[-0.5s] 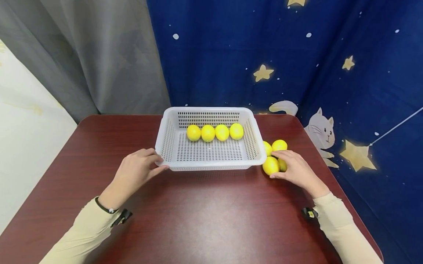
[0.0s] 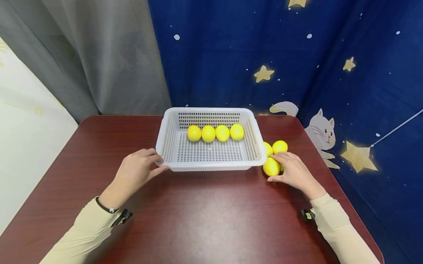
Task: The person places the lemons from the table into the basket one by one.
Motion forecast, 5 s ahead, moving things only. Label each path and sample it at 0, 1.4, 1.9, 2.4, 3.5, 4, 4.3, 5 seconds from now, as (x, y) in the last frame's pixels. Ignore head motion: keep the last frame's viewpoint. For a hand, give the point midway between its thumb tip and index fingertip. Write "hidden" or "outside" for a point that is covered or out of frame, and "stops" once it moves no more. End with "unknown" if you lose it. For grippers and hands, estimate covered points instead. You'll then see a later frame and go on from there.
yellow lemon: (272, 166) (271, 167) (272, 166) (275, 158) (269, 140) (263, 135) (258, 133) (247, 127)
right hand: (266, 169) (265, 167) (266, 166) (270, 158) (264, 140) (258, 137) (253, 134) (242, 128)

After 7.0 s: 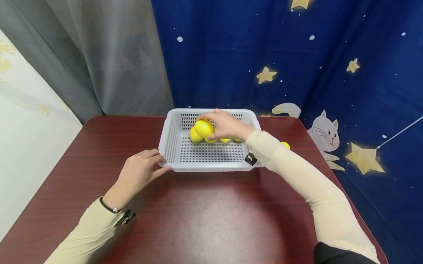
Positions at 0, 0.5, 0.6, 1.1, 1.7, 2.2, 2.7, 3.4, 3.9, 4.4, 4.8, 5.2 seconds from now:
yellow lemon: (204, 129) (194, 131) (193, 131) (191, 135) (188, 143) stops
right hand: (198, 130) (189, 131) (188, 132) (185, 136) (184, 143) (182, 144) (181, 146) (180, 146) (180, 144) (182, 133) (191, 123) (205, 124)

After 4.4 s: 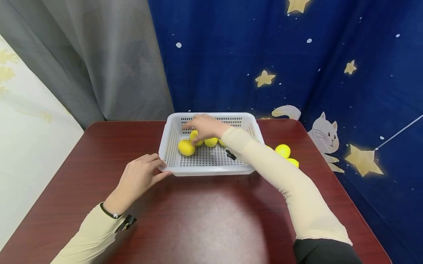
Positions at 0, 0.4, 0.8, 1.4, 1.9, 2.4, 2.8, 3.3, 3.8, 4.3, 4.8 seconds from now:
right hand: (182, 136) (191, 127) (204, 127) (225, 127) (239, 126) (255, 127) (263, 131) (265, 138) (265, 142) (265, 147) (263, 150)

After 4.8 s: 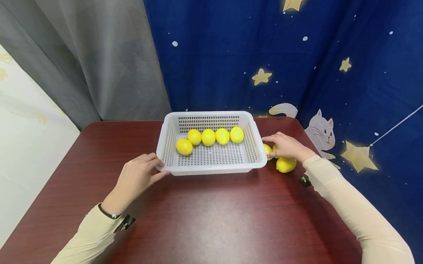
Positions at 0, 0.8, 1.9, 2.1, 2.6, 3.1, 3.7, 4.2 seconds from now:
yellow lemon: (267, 152) (268, 151) (267, 147) (269, 143) (271, 140) (271, 133) (265, 130) (254, 129)
right hand: (261, 148) (259, 151) (262, 148) (265, 143) (266, 140) (267, 132) (260, 130) (249, 130)

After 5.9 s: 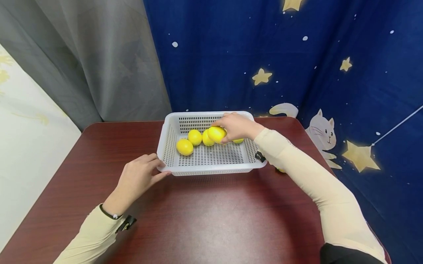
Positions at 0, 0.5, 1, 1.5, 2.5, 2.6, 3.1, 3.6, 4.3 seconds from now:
yellow lemon: (217, 134) (210, 137) (207, 141) (205, 144) (203, 147) (202, 147) (202, 148) stops
right hand: (213, 136) (205, 138) (202, 142) (200, 145) (198, 147) (198, 147) (197, 149) stops

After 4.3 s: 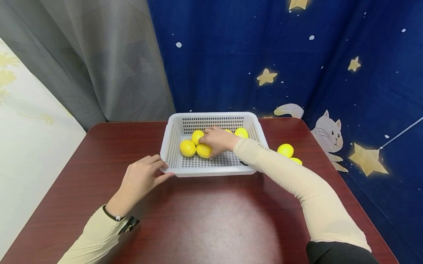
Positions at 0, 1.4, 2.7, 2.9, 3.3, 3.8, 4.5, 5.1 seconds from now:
right hand: (200, 151) (202, 134) (249, 132) (258, 130) (267, 132) (276, 140) (280, 151) (277, 148)

